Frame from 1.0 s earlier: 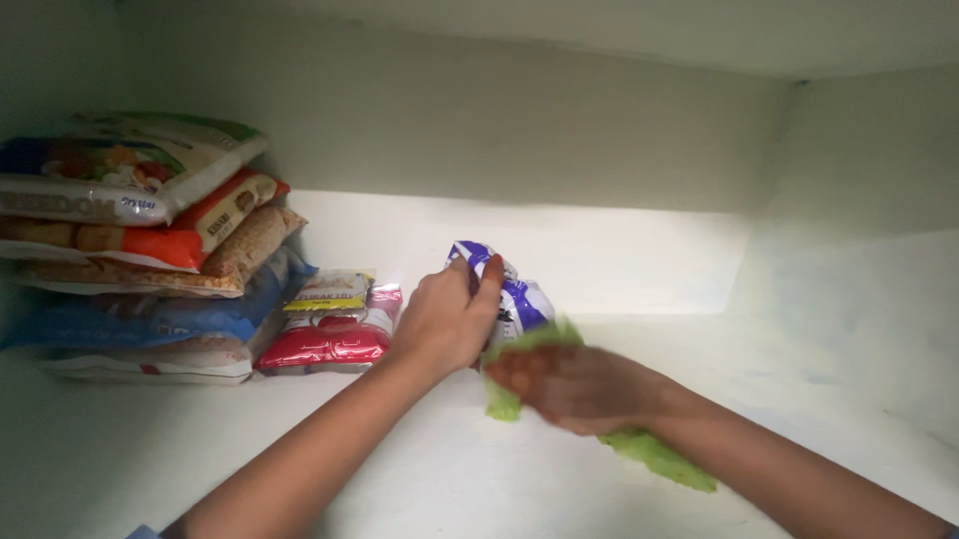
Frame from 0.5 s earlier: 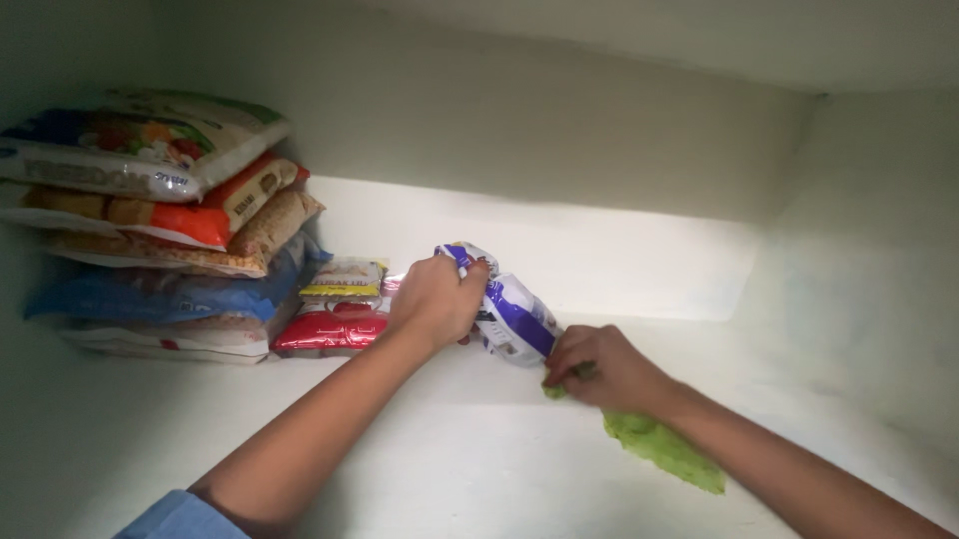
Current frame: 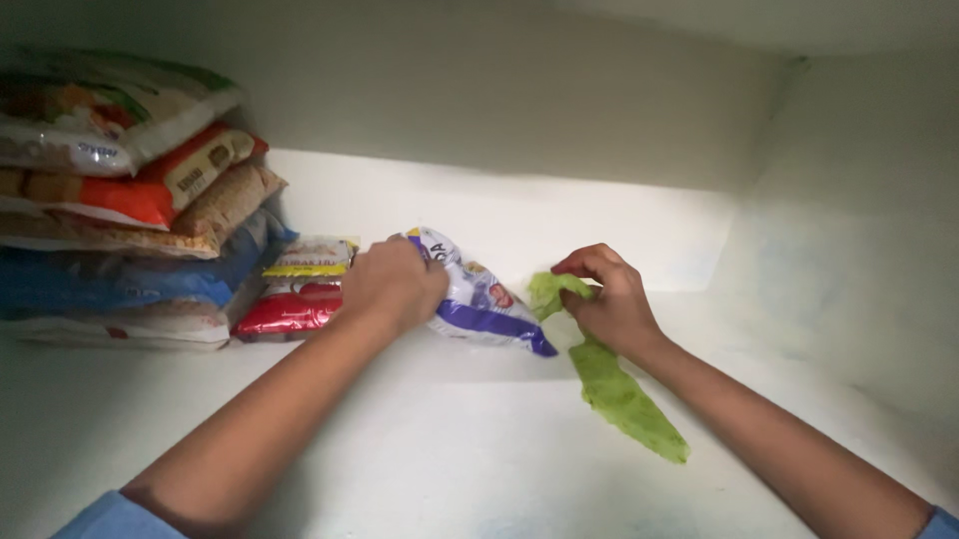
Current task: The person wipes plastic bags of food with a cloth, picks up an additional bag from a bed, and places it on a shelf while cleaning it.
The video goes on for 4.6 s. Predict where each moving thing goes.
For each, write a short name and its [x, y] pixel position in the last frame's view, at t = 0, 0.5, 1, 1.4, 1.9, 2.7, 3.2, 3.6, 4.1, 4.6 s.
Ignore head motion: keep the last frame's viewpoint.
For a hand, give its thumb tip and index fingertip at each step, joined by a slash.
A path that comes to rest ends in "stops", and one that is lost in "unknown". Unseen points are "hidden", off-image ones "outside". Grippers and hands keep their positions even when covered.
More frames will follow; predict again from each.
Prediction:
white and purple food bag: [472, 299] [454, 303] [454, 305] [453, 309] [444, 313] [473, 313] [486, 302] [487, 293] [477, 298] [471, 287]
green cleaning cloth: [604, 371] [602, 375] [587, 402] [596, 388] [600, 397] [603, 389] [604, 389] [599, 355] [586, 379] [538, 387]
left hand: [438, 269]/[405, 269] [463, 360]/[475, 286] [464, 350]/[491, 311] [506, 387]/[491, 304] [466, 361]/[492, 320] [535, 333]/[519, 332] [484, 193]/[470, 243] [450, 157]/[458, 215] [448, 160]/[460, 225] [514, 228]/[455, 213]
right hand: [562, 296]/[558, 278] [565, 292]/[548, 284] [522, 349]/[501, 345] [550, 333]/[530, 331] [539, 334]/[528, 324] [549, 336]/[528, 282] [552, 317]/[540, 272] [622, 242]/[606, 207] [496, 332]/[517, 227] [495, 391]/[461, 341]

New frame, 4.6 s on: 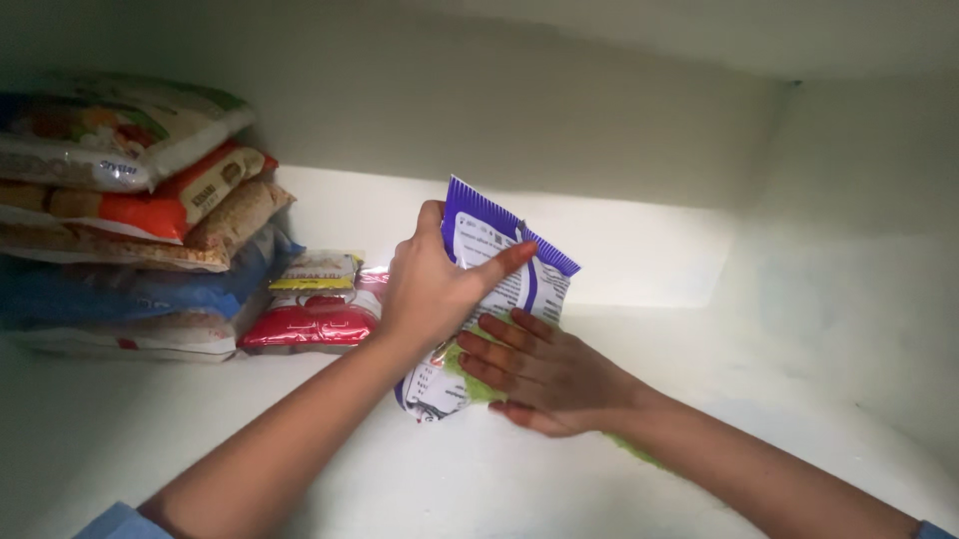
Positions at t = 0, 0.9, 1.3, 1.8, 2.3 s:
white and purple food bag: [482, 299] [496, 307] [506, 315] [510, 323] [525, 337]
green cleaning cloth: [547, 401] [577, 394] [563, 387] [577, 385] [624, 412]
left hand: [528, 242]/[468, 226] [515, 307]/[480, 255] [498, 326]/[497, 262] [499, 357]/[522, 271] [504, 379]/[546, 273]
right hand: [503, 404]/[470, 353] [555, 347]/[525, 329] [553, 360]/[529, 330] [536, 328]/[534, 261] [562, 304]/[561, 258]

